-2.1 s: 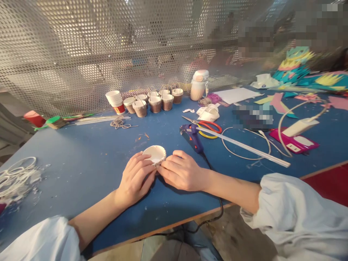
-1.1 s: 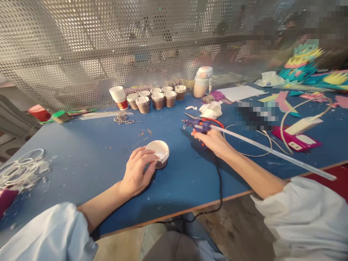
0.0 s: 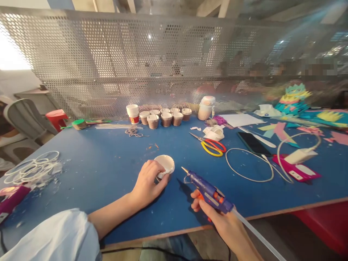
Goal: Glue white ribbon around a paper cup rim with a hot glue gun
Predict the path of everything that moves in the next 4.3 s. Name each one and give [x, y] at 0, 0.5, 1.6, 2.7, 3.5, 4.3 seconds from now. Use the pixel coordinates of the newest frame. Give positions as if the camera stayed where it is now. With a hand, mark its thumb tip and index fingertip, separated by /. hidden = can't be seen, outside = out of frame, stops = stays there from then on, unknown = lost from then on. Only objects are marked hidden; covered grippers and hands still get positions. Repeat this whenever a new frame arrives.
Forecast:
purple hot glue gun: [209, 193] [196, 200] [191, 201] [189, 196] stops
right hand: [200, 195]/[195, 195] [189, 205]/[191, 210] [185, 206]/[187, 211] [183, 201]/[186, 209] [185, 201]/[190, 212] [185, 201]/[192, 214]

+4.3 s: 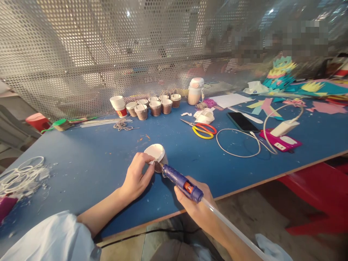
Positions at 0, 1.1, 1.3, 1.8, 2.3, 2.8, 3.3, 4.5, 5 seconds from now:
purple hot glue gun: [182, 183] [183, 185] [193, 185] [182, 157] [180, 163] [175, 171] [170, 167] [170, 166] [171, 169]
white ribbon: [155, 160] [155, 161] [155, 158] [155, 163] [156, 167] [158, 167] [158, 164] [151, 171] [151, 171]
left hand: [151, 163]/[154, 163] [152, 163]/[155, 163] [150, 162]/[153, 162] [151, 166]/[154, 166] [153, 168]/[154, 168] [154, 171]/[155, 173] [156, 169]/[155, 171] [155, 171]/[151, 168] [154, 172]/[153, 169]
right hand: [178, 186]/[185, 197] [179, 190]/[186, 200] [182, 186]/[185, 193] [165, 163]/[169, 161] [163, 164]/[167, 165] [163, 169]/[165, 169] [160, 169]/[163, 168] [162, 166]/[160, 160] [163, 170]/[161, 165]

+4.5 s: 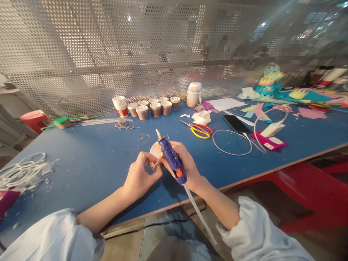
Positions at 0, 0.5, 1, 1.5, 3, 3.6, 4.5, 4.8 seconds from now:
brown-wrapped paper cup: [157, 154] [158, 157] [159, 163] stops
white ribbon: [154, 165] [154, 165] [157, 161] [160, 159] [161, 162] [160, 161] [160, 166] [158, 164]
left hand: [157, 165]/[153, 163] [156, 167]/[155, 163] [157, 166]/[154, 161] [157, 166]/[156, 162] [157, 170]/[165, 166] [157, 168]/[163, 168] [160, 166]/[157, 169] [161, 167]/[162, 164]
right hand: [164, 160]/[162, 154] [165, 164]/[164, 159] [164, 165]/[167, 163] stops

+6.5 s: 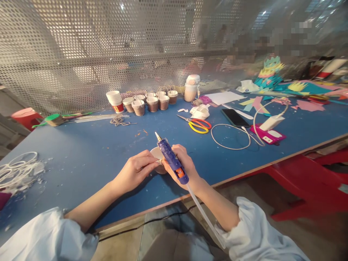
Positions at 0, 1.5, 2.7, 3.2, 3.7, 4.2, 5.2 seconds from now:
purple hot glue gun: [172, 161] [174, 162] [174, 161] [196, 181] [185, 182] stops
right hand: [165, 161]/[168, 162] [166, 163]/[168, 163] [167, 165]/[168, 163] [184, 184]/[190, 189] [180, 186]/[188, 193] stops

